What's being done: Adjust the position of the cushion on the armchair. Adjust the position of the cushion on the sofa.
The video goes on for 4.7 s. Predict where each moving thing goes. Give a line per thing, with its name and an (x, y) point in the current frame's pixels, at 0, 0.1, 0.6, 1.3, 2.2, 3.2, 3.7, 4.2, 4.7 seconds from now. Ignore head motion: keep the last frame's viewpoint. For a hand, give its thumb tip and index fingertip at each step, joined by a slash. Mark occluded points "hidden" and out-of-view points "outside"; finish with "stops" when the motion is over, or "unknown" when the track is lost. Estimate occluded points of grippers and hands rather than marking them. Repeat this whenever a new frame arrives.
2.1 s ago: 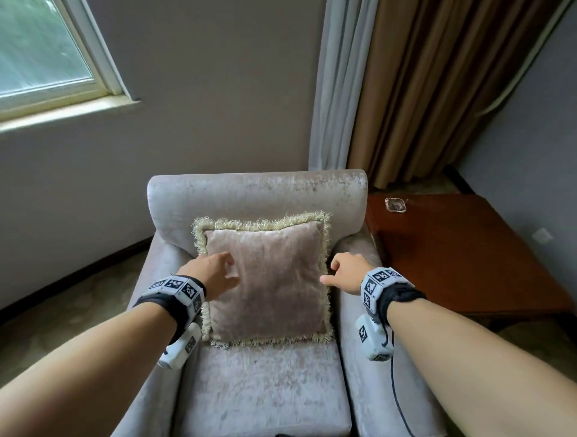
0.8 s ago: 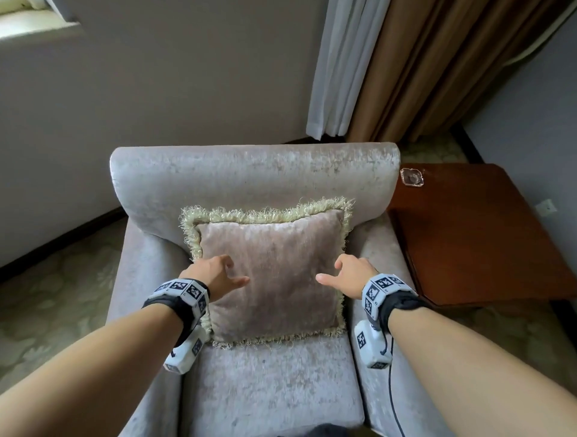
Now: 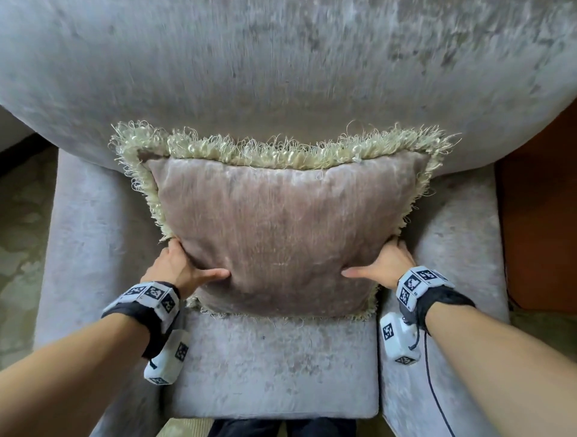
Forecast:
pink fringed velvet cushion: (284, 230) (283, 229) (286, 230) (266, 193) (281, 187) (281, 187) hidden hidden hidden
left hand: (230, 273)/(182, 250) (228, 271)/(181, 249) (228, 275)/(214, 258) (240, 311)/(232, 295) (223, 284)/(209, 282) unknown
right hand: (339, 271)/(394, 240) (332, 267)/(382, 240) (329, 273)/(358, 243) (311, 247)/(335, 185) (304, 231)/(342, 189) unknown

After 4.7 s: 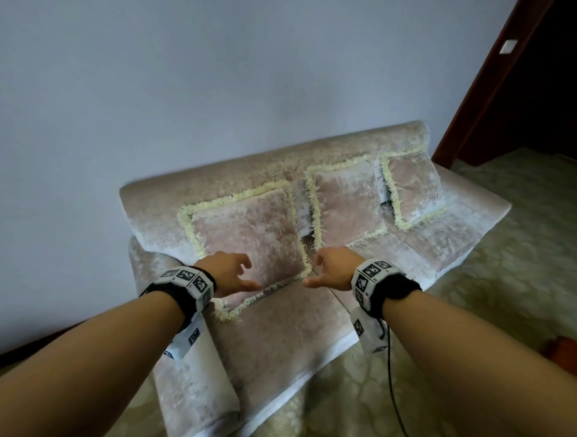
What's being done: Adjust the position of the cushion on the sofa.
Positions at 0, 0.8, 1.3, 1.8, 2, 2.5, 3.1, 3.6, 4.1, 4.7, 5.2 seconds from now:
pink fringed velvet cushion: (249, 245) (249, 245) (249, 245) (249, 245) (252, 241) (250, 247) (255, 234) (234, 231) (234, 231) (259, 231) (259, 231)
left hand: (263, 286)/(251, 267) (289, 225)/(269, 221) (245, 215)/(230, 218) (227, 240)/(206, 244) (229, 249)/(201, 257) (234, 252)/(210, 265) (240, 257)/(236, 269) (240, 280)/(239, 282) (242, 252)/(234, 269) (273, 203)/(266, 204) (344, 203)/(335, 195)
right hand: (302, 283)/(321, 269) (320, 219)/(326, 213) (284, 213)/(292, 207) (274, 221)/(287, 230) (277, 233)/(288, 236) (273, 236)/(280, 242) (281, 214)/(284, 213) (264, 208)/(263, 200) (261, 211)/(264, 201) (311, 199)/(318, 194) (386, 206)/(393, 202)

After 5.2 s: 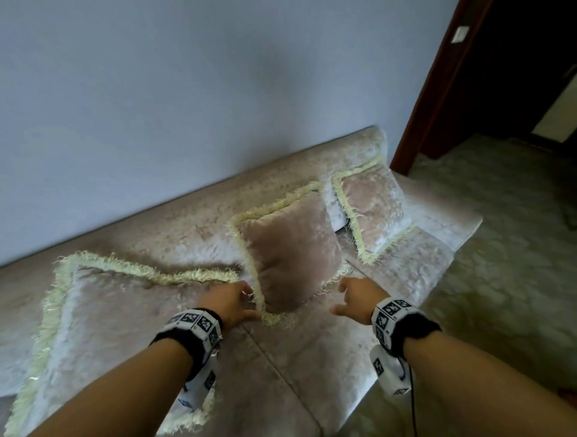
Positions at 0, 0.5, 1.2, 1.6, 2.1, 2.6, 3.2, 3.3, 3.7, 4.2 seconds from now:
pink fringed velvet cushion: (290, 250) (290, 250) (290, 250) (290, 250) (290, 250) (295, 238) (292, 245) (293, 243) (297, 227) (279, 243)
left hand: (261, 313)/(250, 293) (406, 326)/(382, 304) (433, 234)/(417, 228) (379, 214)/(366, 211) (315, 226)/(298, 230) (293, 249)/(265, 254) (288, 255)/(261, 270) (288, 253)/(264, 266) (300, 262)/(287, 265) (300, 286)/(295, 293)
right hand: (327, 309)/(340, 291) (474, 324)/(480, 308) (471, 240)/(479, 233) (411, 213)/(416, 208) (348, 209)/(348, 208) (327, 221)/(335, 220) (321, 235)/(313, 231) (321, 231)/(314, 229) (327, 207)/(320, 209) (300, 217)/(293, 202)

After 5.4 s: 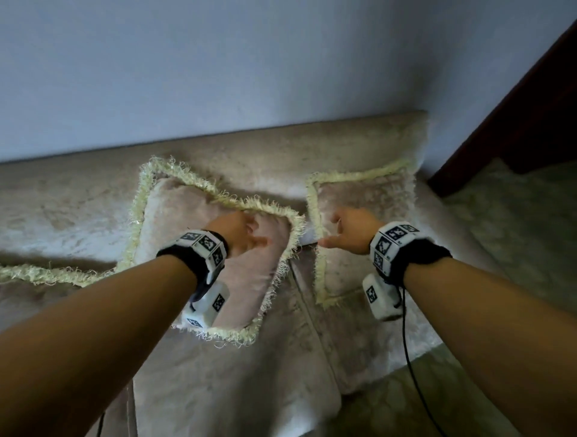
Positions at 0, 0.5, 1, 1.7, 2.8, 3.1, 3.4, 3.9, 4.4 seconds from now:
pink fringed velvet cushion: (362, 225) (362, 225) (362, 225) (362, 225) (362, 225) (357, 228) (352, 230) (360, 213) (365, 206)
left hand: (272, 241)/(257, 230) (483, 282)/(447, 262) (568, 266)/(520, 240) (463, 193)/(429, 185) (384, 220)/(350, 218) (367, 233)/(331, 240) (361, 232)/(324, 241) (362, 244)/(352, 236) (375, 246)/(372, 236)
right hand: (316, 240)/(333, 221) (564, 297)/outside outside (501, 193)/(507, 189) (420, 206)/(420, 204) (410, 215)/(416, 206) (403, 217)/(391, 215) (415, 199)/(401, 192) (408, 188)/(396, 177)

